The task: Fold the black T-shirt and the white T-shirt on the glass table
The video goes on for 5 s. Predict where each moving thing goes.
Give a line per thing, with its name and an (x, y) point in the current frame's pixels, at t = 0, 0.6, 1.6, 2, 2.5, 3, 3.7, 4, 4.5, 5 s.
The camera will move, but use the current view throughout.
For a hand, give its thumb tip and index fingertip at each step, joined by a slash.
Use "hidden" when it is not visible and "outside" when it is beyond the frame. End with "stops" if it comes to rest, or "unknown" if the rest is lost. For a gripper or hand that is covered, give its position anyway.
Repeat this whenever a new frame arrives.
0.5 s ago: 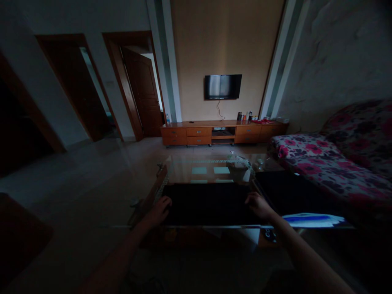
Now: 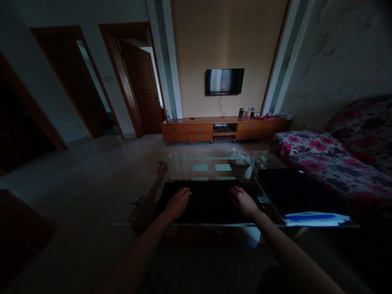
left hand: (186, 200)/(192, 196) (196, 196)/(198, 191) (196, 192)/(192, 182) (188, 192)/(182, 182) (202, 194)/(200, 182) (208, 192)/(209, 184) (199, 189)/(195, 181) (192, 189)/(186, 180) (191, 191)/(188, 180) (205, 206)/(204, 193)
right hand: (233, 198)/(229, 194) (218, 192)/(220, 190) (221, 189)/(226, 182) (235, 189)/(240, 181) (219, 189)/(223, 180) (207, 188)/(209, 182) (217, 187)/(222, 181) (226, 187)/(231, 181) (225, 189)/(230, 182) (212, 200)/(216, 190)

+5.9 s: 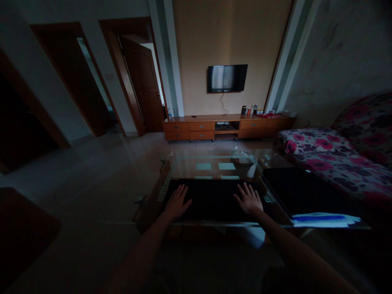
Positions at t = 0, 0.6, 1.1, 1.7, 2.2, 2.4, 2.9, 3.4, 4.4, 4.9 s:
black T-shirt: (213, 199) (213, 198) (214, 198) (214, 198) (213, 198) (214, 197) (215, 196) (228, 196) (238, 195) (240, 199)
left hand: (190, 200)/(187, 188) (182, 195)/(177, 184) (181, 193)/(180, 183) (183, 199)/(184, 190) (170, 194)/(160, 198) (172, 195)/(164, 196) (176, 198)/(176, 192) (199, 177)/(202, 170) (205, 195)/(204, 196) (204, 197)/(203, 198)
right hand: (236, 195)/(240, 186) (241, 193)/(245, 183) (246, 191)/(251, 184) (244, 194)/(251, 185) (232, 197)/(239, 186) (224, 201)/(230, 189) (222, 200)/(223, 186) (225, 174)/(216, 176) (248, 182)/(247, 173) (250, 192)/(255, 189)

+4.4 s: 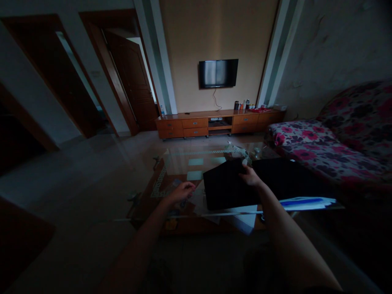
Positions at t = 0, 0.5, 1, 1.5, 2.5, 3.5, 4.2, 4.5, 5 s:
black T-shirt: (228, 186) (230, 190) (226, 189) (222, 187) (206, 210) (209, 212) (205, 204) (206, 191) (205, 189)
left hand: (196, 188)/(195, 189) (195, 190)/(195, 191) (195, 192)/(196, 193) (199, 187)/(197, 179) (204, 194)/(203, 184) (203, 200)/(203, 185) (195, 189)/(193, 184) (189, 178)/(188, 172) (185, 171)/(183, 171)
right hand: (237, 174)/(236, 166) (239, 183)/(244, 180) unknown

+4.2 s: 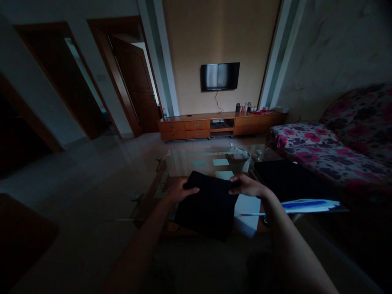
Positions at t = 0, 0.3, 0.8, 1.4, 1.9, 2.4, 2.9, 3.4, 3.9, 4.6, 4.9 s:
black T-shirt: (208, 205) (209, 192) (208, 190) (208, 192) (208, 192) (209, 193) (208, 192) (211, 192) (209, 197) stops
left hand: (198, 190)/(196, 185) (193, 179)/(191, 173) (189, 172)/(186, 172) (193, 196)/(186, 198) (193, 204)/(184, 209) (192, 204)/(185, 207) (204, 197)/(201, 186) (196, 192)/(198, 186) (204, 200)/(199, 187) (200, 193)/(196, 180) (198, 192)/(192, 180)
right hand: (229, 192)/(229, 189) (225, 180)/(222, 175) (221, 170)/(221, 171) (224, 197)/(230, 200) (227, 206)/(231, 204) unknown

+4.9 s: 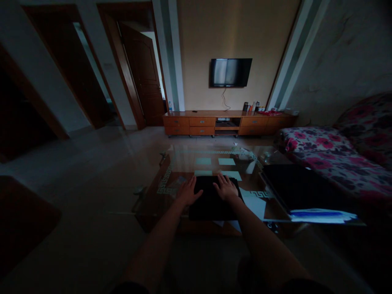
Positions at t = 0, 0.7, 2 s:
left hand: (202, 191)/(197, 177) (207, 191)/(204, 181) (208, 211)/(210, 198)
right hand: (215, 184)/(219, 175) (214, 187)/(217, 180) (229, 194)/(229, 192)

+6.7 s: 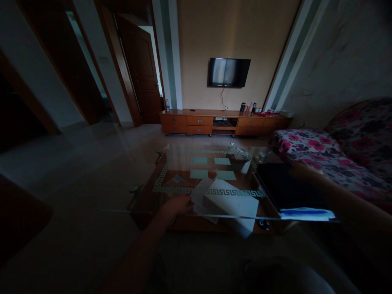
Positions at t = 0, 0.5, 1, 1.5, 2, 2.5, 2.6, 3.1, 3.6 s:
black T-shirt: hidden (293, 185) (293, 185) (293, 185) (293, 185) (293, 185) (293, 185) (292, 184) (289, 165)
left hand: (193, 210)/(193, 205) (189, 205)/(191, 199) (190, 214)/(189, 194) (188, 215)/(188, 196) (188, 215)/(188, 196) (188, 213)/(189, 197) (188, 212)/(190, 198) (188, 211)/(189, 200) (208, 183)/(212, 176)

